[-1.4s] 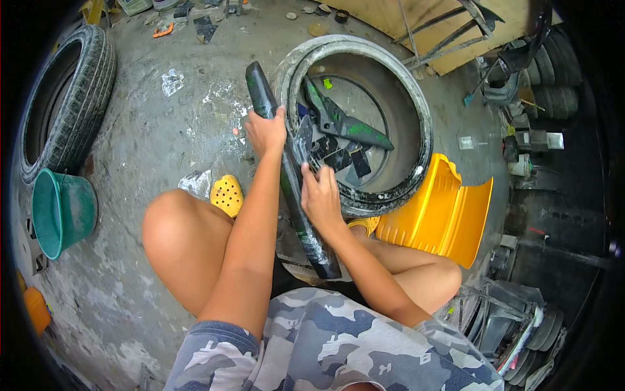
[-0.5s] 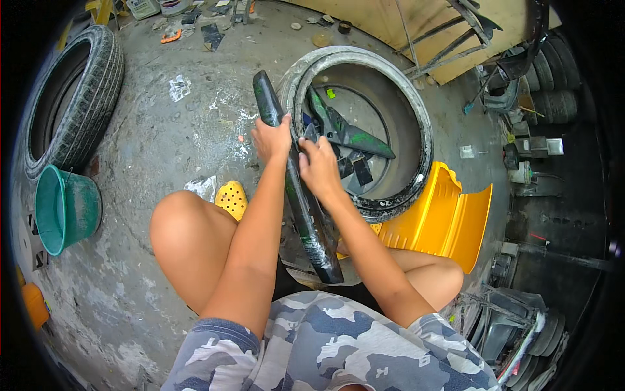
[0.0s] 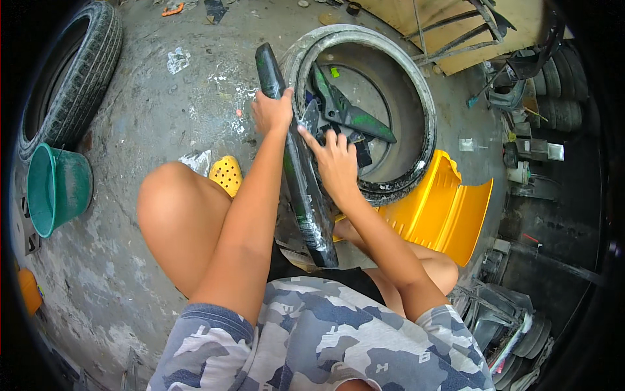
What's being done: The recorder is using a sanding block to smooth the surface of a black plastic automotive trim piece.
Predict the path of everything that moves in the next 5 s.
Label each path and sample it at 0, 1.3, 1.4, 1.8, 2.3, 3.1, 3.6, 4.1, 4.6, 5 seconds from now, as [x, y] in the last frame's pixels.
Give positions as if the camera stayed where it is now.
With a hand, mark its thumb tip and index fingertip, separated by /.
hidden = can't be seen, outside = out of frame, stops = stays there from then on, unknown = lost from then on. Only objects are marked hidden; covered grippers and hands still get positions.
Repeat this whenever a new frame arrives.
long black plastic trim piece: [296, 158] [290, 163] [286, 164] [296, 123] [243, 100] [272, 127] [270, 125] [274, 127] [275, 125] [271, 122]
black sanding block: [320, 140] [334, 147] [340, 167] [326, 192] [301, 182] [316, 170] [310, 180] [315, 178] [314, 177] [308, 180]
left hand: [291, 91]/[262, 96] [288, 87]/[259, 90] [284, 87]/[255, 91] [329, 50]/[289, 44] [266, 30]/[237, 36] [286, 129]/[257, 79] [275, 94]/[269, 98] [276, 104]/[270, 95] [286, 117]/[275, 98] [274, 93]/[265, 101]
right hand: [326, 150]/[303, 127] [332, 156]/[338, 135] [334, 168]/[342, 150] [326, 176]/[329, 161] [291, 175]/[292, 160] [312, 162]/[317, 146] [303, 176]/[311, 159] [305, 175]/[315, 158] [306, 175]/[316, 159] [300, 180]/[308, 164]

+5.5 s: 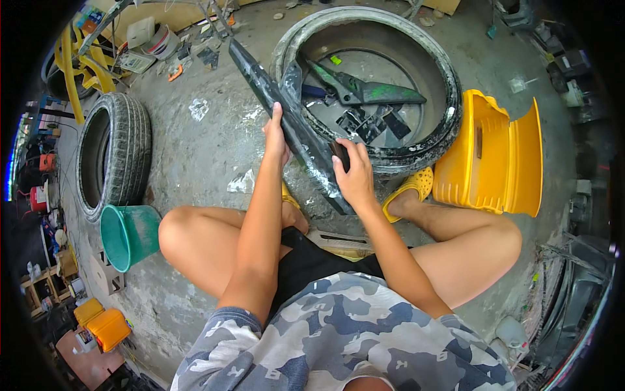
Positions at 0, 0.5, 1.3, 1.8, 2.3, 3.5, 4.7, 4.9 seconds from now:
long black plastic trim piece: [294, 129] [298, 122] stops
black sanding block: [341, 156] [317, 121] [311, 119] [323, 133] [335, 155] [321, 133] [317, 127] [336, 169]
left hand: [276, 101]/[292, 105] [285, 99]/[296, 105] [287, 102]/[298, 108] [286, 102]/[297, 117] [283, 102]/[294, 117] [285, 101]/[297, 116] [282, 100]/[298, 115] [282, 103]/[295, 120]
right hand: [337, 159]/[341, 141] [309, 125]/[307, 109] [308, 120]/[304, 104] [314, 131]/[313, 116] [324, 154]/[322, 136] [314, 132]/[313, 118] [314, 129]/[313, 115] [334, 169]/[327, 151]

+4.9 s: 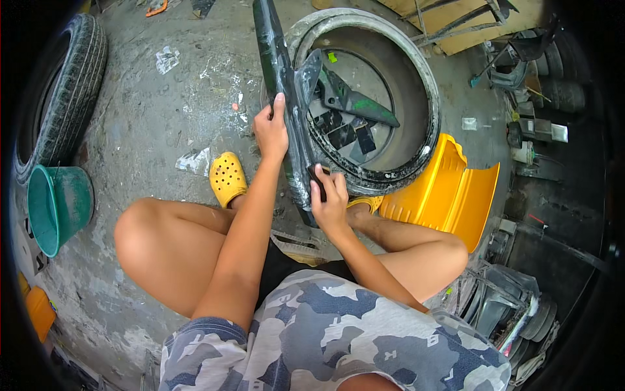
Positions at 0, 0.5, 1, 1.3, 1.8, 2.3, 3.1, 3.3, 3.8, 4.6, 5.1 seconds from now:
black sanding block: [318, 182] [309, 132] [311, 136] [309, 118] [308, 136] [318, 186] [316, 187] [317, 161] [313, 148] [325, 186] [342, 202]
right hand: [314, 180]/[316, 162] [306, 134]/[308, 115] [306, 134]/[308, 114] [308, 121]/[308, 101] [302, 135]/[307, 117] [309, 183]/[312, 165] [306, 185]/[305, 168] [307, 159]/[307, 143] [306, 146]/[310, 131] [320, 190]/[317, 174] [340, 209]/[339, 194]

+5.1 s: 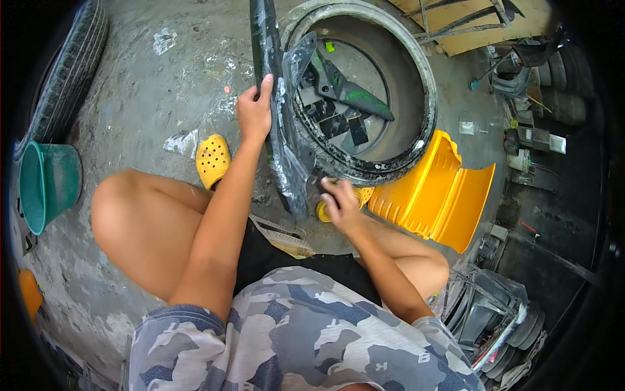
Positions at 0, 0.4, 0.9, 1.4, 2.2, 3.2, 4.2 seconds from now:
long black plastic trim piece: [280, 108] [275, 112] [259, 76] [253, 74] [224, 91] [263, 86] [267, 102]
black sanding block: [328, 192] [389, 170] [391, 161] [390, 159] [362, 160] [371, 168] [371, 168]
left hand: [269, 78]/[266, 100] [276, 73]/[272, 81] [278, 20]/[267, 28] [276, 35]/[248, 33] outside [269, 43]/[242, 42] [258, 56]/[255, 61]
right hand: [324, 198]/[325, 182] [384, 161]/[392, 145] [372, 156]/[380, 139] [373, 155]/[382, 139] [360, 160]/[359, 146] [417, 145]/[419, 140] [410, 131]/[416, 127]

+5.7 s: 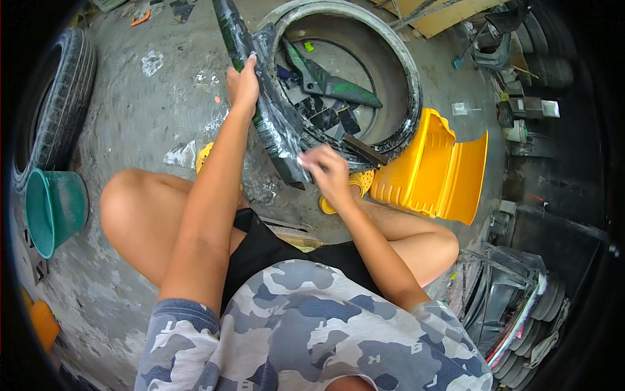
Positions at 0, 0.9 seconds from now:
small white piece: [301, 159] [309, 177]
right hand: [305, 161]/[303, 157] [309, 175]/[308, 171]

